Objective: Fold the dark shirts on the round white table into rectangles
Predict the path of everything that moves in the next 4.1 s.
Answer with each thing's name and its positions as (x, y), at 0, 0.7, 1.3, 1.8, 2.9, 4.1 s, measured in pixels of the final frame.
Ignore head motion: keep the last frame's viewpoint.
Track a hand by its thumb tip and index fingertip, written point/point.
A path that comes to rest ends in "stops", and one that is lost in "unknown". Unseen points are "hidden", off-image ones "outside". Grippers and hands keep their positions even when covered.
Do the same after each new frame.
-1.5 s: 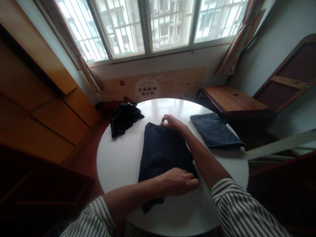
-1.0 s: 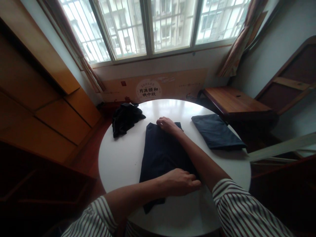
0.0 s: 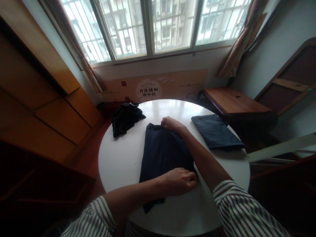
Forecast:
navy blue shirt: (164, 155) (167, 162) (165, 160) (166, 159) stops
left hand: (193, 184)/(191, 183) (161, 189)/(162, 174) (151, 194)/(156, 186) (148, 191)/(160, 180) (174, 177)/(176, 174) (148, 124)/(146, 122)
right hand: (165, 127)/(161, 128) (152, 146)/(155, 140) (158, 133)/(158, 127) (162, 125)/(160, 126) (163, 137)/(163, 139) (175, 122)/(178, 120)

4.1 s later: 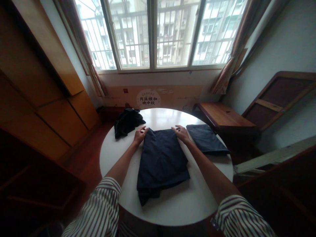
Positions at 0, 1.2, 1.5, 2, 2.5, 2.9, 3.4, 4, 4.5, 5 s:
navy blue shirt: (162, 160) (162, 161) (162, 160) (162, 160) (161, 164) (162, 157) (160, 151) (161, 155) (159, 120) (156, 162)
left hand: (149, 129)/(147, 127) (151, 130)/(150, 131) (150, 129)/(149, 130) (151, 151)/(150, 151) (147, 158)/(148, 149) (146, 143)/(142, 127) (145, 142)/(140, 136) (148, 146)/(149, 142) (143, 133)/(149, 126) (147, 162)/(150, 161)
right hand: (172, 128)/(175, 127) (170, 131)/(172, 131) (170, 129)/(173, 127) (175, 148)/(177, 148) (180, 154)/(185, 144) (183, 137)/(188, 126) (175, 146)/(178, 136) (173, 149)/(173, 141) (181, 135)/(176, 126) (172, 166)/(163, 160)

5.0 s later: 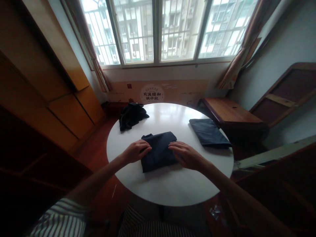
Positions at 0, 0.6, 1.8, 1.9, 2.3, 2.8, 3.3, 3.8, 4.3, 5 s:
left hand: (150, 151)/(153, 150) (151, 138)/(150, 138) (157, 138)/(157, 139) (155, 137)/(156, 135) (161, 152)/(163, 143) (152, 140)/(152, 135) (139, 124)/(142, 126) (149, 140)/(149, 139) (147, 133)/(145, 135) (155, 139)/(153, 131)
right hand: (174, 155)/(165, 150) (156, 151)/(163, 139) (174, 155)/(177, 152) (175, 153)/(178, 153) (163, 148)/(159, 141) (163, 145)/(169, 138) (163, 146)/(170, 139) (179, 135)/(176, 137) (185, 132)/(185, 139) (176, 136)/(180, 130)

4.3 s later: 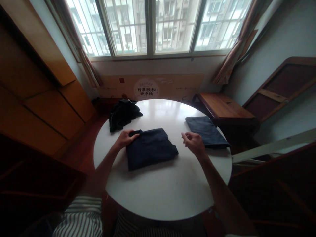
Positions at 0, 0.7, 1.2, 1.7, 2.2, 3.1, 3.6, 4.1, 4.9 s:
navy blue shirt: (151, 149) (155, 151) (156, 153) (157, 153) (156, 155) (155, 155) (155, 155) (155, 153) (155, 152)
left hand: (140, 135)/(138, 137) (149, 141)/(147, 131) (162, 136)/(163, 132) (159, 132)/(162, 132) (160, 133)/(160, 133) (158, 131)/(158, 135) (152, 131)/(151, 132) (151, 131)/(146, 130) (156, 134)/(153, 132)
right hand: (181, 133)/(182, 140) (172, 137)/(176, 130) (166, 137)/(166, 130) (167, 128)/(166, 133) (164, 132)/(167, 136) (167, 133)/(165, 134) (168, 132)/(171, 139) (171, 130)/(175, 134) (169, 135)/(172, 129)

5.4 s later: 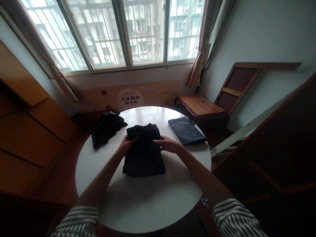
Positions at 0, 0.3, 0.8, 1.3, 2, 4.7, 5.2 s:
navy blue shirt: (144, 151) (154, 132) (187, 130) stops
black shirt with striped cuffs: (107, 128) (107, 128) (107, 128) (107, 128) (107, 128) hidden (160, 147)
left hand: (140, 136)/(139, 133) (145, 119)/(143, 117) (178, 120)/(176, 118) (193, 143)/(192, 134) (164, 153)/(166, 148) (110, 137)/(111, 129) (153, 149)/(148, 136)
right hand: (154, 145)/(152, 140) (166, 137)/(162, 129) (196, 131)/(194, 127) (187, 122)/(183, 119) (163, 127)/(161, 128) unknown

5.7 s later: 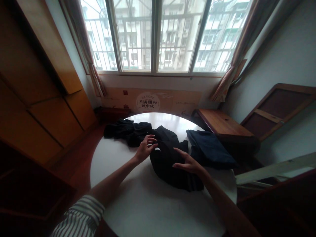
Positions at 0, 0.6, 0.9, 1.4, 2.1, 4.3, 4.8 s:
black shirt with striped cuffs: (173, 160) (173, 155) (167, 142) (181, 158) (151, 174) (155, 150) (144, 99)
left hand: (159, 146)/(156, 138) (169, 158)/(169, 154) (141, 133)/(143, 131) (117, 74)/(118, 72) (130, 233)/(139, 200) (155, 177)/(150, 158) (116, 80)/(117, 72)
right hand: (174, 164)/(170, 150) (180, 149)/(181, 143) (194, 143)/(193, 134) (197, 92)/(193, 89) outside/(172, 213) (144, 127)/(143, 127) (180, 87)/(178, 93)

